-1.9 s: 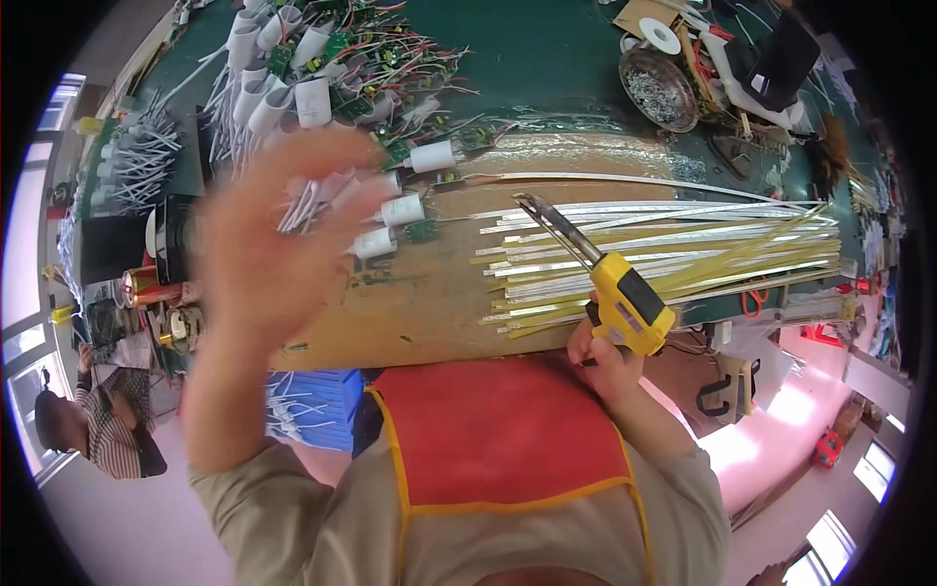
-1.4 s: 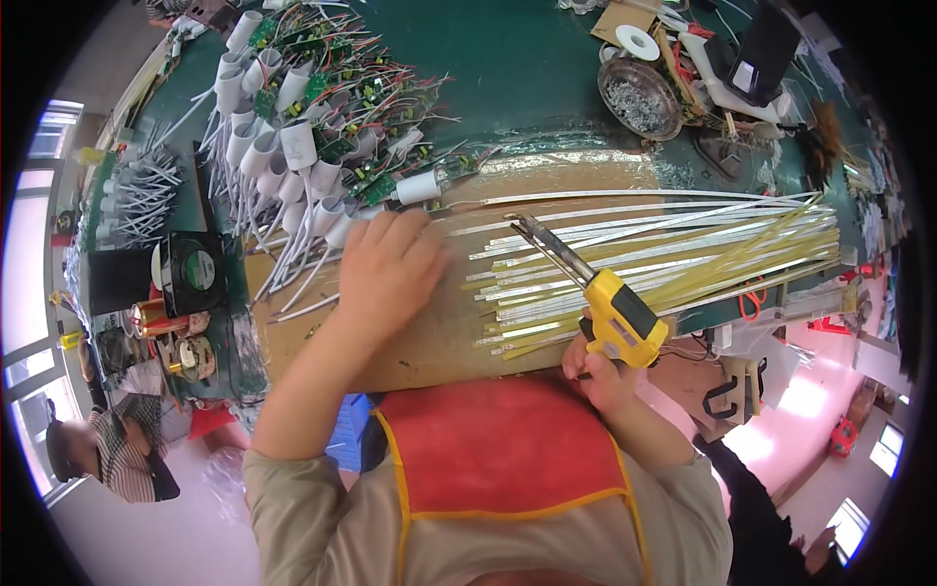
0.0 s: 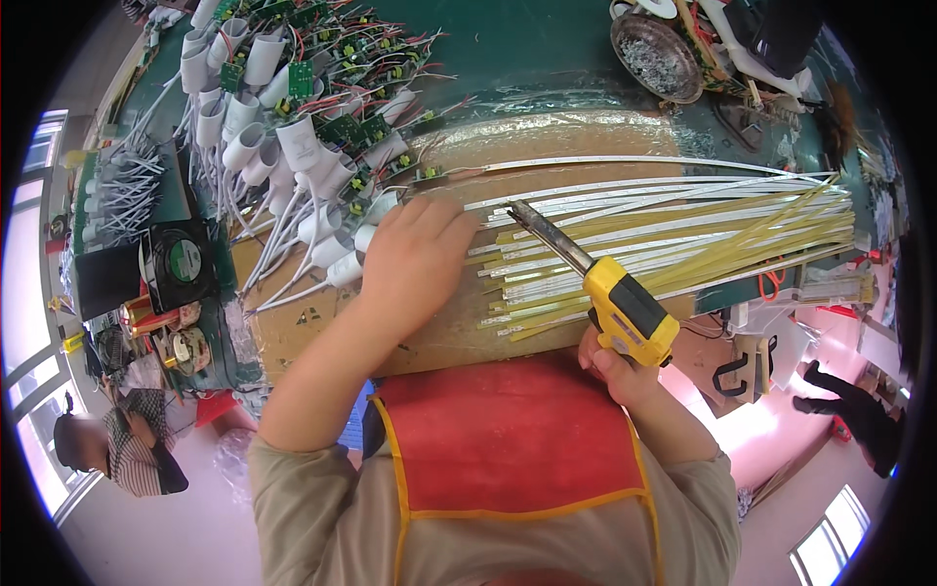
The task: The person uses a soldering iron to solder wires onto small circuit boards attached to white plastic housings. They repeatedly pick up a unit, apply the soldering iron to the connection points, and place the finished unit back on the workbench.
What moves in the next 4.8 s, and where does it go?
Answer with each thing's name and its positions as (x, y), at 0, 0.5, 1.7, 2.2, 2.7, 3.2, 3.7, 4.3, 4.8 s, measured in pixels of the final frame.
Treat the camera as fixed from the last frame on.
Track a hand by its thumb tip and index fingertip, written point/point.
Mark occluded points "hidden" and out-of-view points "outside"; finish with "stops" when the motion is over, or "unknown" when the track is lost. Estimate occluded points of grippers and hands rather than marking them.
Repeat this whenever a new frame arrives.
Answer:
left hand: (466, 237)/(481, 218) (467, 232)/(482, 220) (481, 220)/(490, 215) (478, 223)/(489, 216) (480, 221)/(489, 214) (480, 226)/(489, 214) stops
right hand: (591, 357)/(595, 334) (591, 359)/(597, 344) (593, 348)/(594, 331) (597, 349)/(596, 333) (594, 349)/(597, 337) (596, 346)/(596, 328) (597, 349)/(595, 332) (599, 350)/(597, 308) (594, 348)/(594, 333)

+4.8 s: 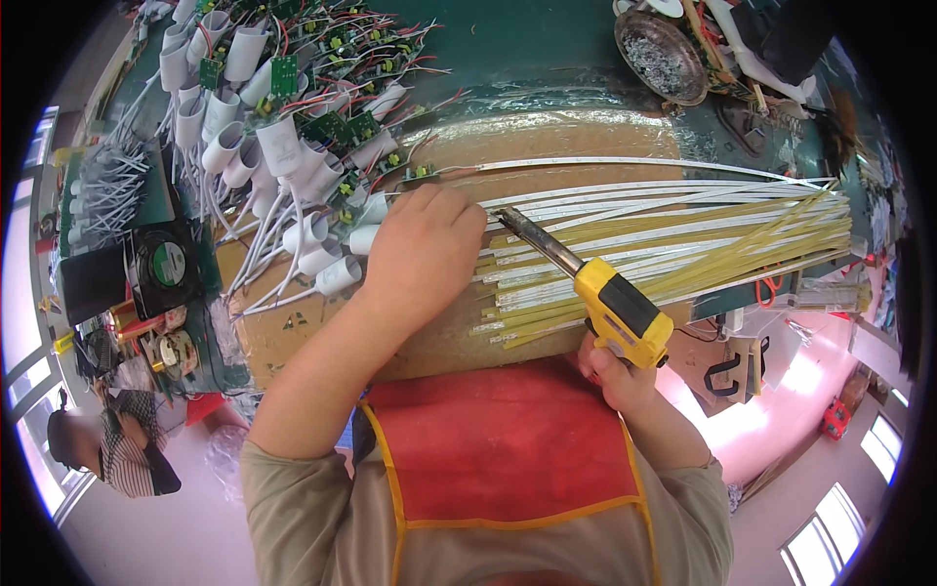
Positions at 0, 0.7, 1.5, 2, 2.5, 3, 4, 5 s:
left hand: (475, 231)/(484, 219) (475, 230)/(484, 218) (472, 229)/(481, 217) (470, 231)/(484, 215) (478, 217)/(482, 205) (473, 211)/(479, 200) (477, 215)/(475, 210) (477, 210)/(473, 211)
right hand: (589, 354)/(589, 339) (596, 355)/(597, 311) (594, 353)/(598, 334) (598, 352)/(598, 325) (598, 347)/(599, 318) (597, 344)/(600, 326) (595, 346)/(596, 328) (579, 352)/(586, 332)

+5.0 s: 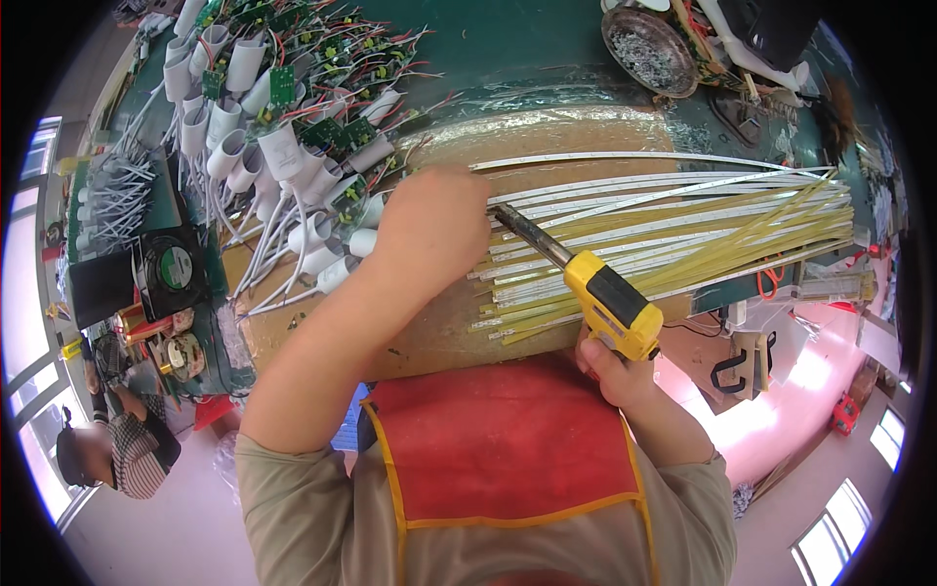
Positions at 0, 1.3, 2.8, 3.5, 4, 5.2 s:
yellow soldering gun: (594, 287) (624, 281) (628, 279) (631, 283) (634, 285) (597, 294)
white housing with circuit board: (370, 209) (372, 209) hidden (342, 185) stops
white housing with circuit board: (362, 242) (362, 242) (362, 242) (362, 242) (362, 242) (376, 213)
long white LED strip: hidden (666, 179) (649, 169) stops
left hand: (473, 209)/(469, 210) (474, 208)/(472, 209) (438, 227)/(453, 195) (378, 219)/(353, 189) (315, 219)/(306, 195) (466, 228)/(474, 213)
right hand: (579, 348)/(586, 328) (596, 337)/(601, 296) (600, 336)/(600, 285) unknown

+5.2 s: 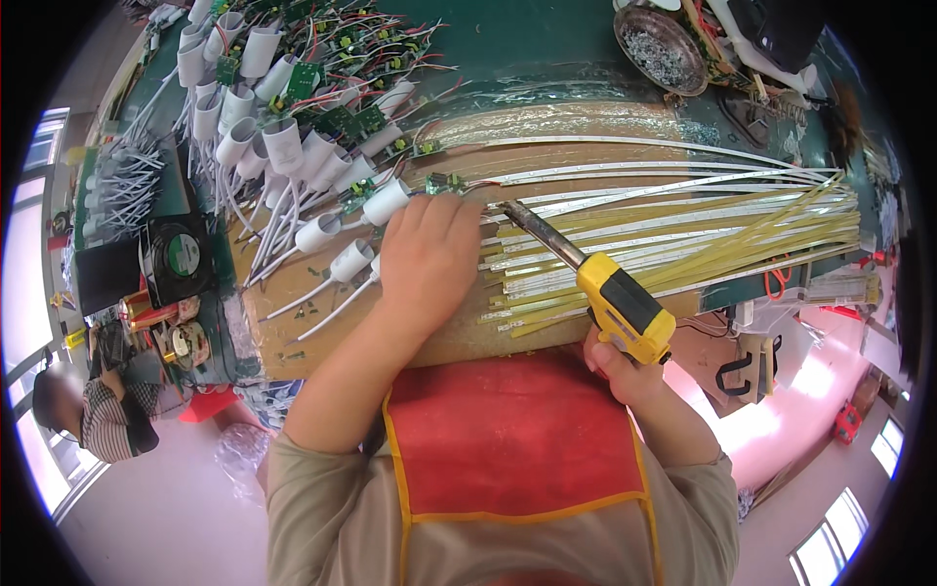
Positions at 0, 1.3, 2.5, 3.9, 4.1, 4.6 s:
yellow soldering gun: (606, 290) (602, 285) (639, 271) (609, 274) stops
right hand: (590, 350)/(595, 333) (593, 342)/(592, 304) (620, 328)/(621, 286) (600, 336)/(602, 317) stops

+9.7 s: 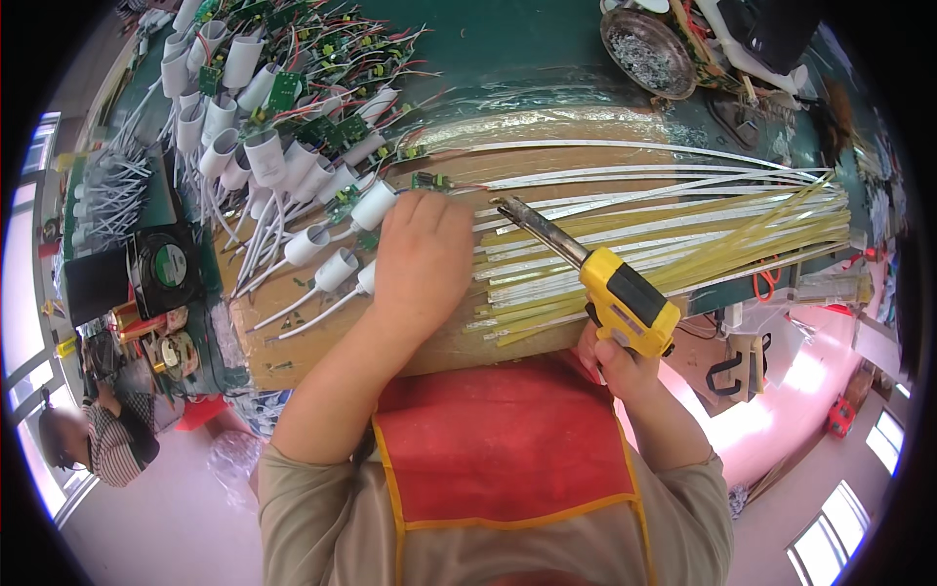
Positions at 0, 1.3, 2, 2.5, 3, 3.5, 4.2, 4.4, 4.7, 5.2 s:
yellow soldering gun: (611, 286) (616, 278) (630, 289) (631, 284) (631, 281) (626, 288) (623, 292) stops
white housing with circuit board: (265, 157) (265, 157) (265, 157) (265, 157) (270, 153) (334, 145) stops
white housing with circuit board: (373, 205) (374, 210) (371, 224) (371, 232) (371, 232) (371, 232) (371, 232) (371, 232) (361, 219) (362, 228)
white housing with circuit board: (366, 277) (366, 277) (366, 277) (366, 277) (366, 277) (366, 277) (351, 290) (363, 291) (353, 285) (335, 275)
left hand: (470, 222)/(474, 213) (473, 228)/(479, 206) (464, 259)/(482, 227) (324, 214)/(311, 200) (313, 206)/(292, 196) (376, 191)/(361, 173) (447, 266)/(461, 248) (459, 279)/(469, 261) (426, 251)/(438, 227) (436, 254)/(448, 233)
right hand: (591, 346)/(590, 306) (595, 336)/(595, 297) (604, 341)/(604, 306) (605, 343)/(603, 298) (607, 341)/(601, 292) (602, 342)/(598, 300) (598, 347)/(594, 312) (596, 348)/(593, 319) (598, 349)/(591, 324) (595, 346)/(592, 343)

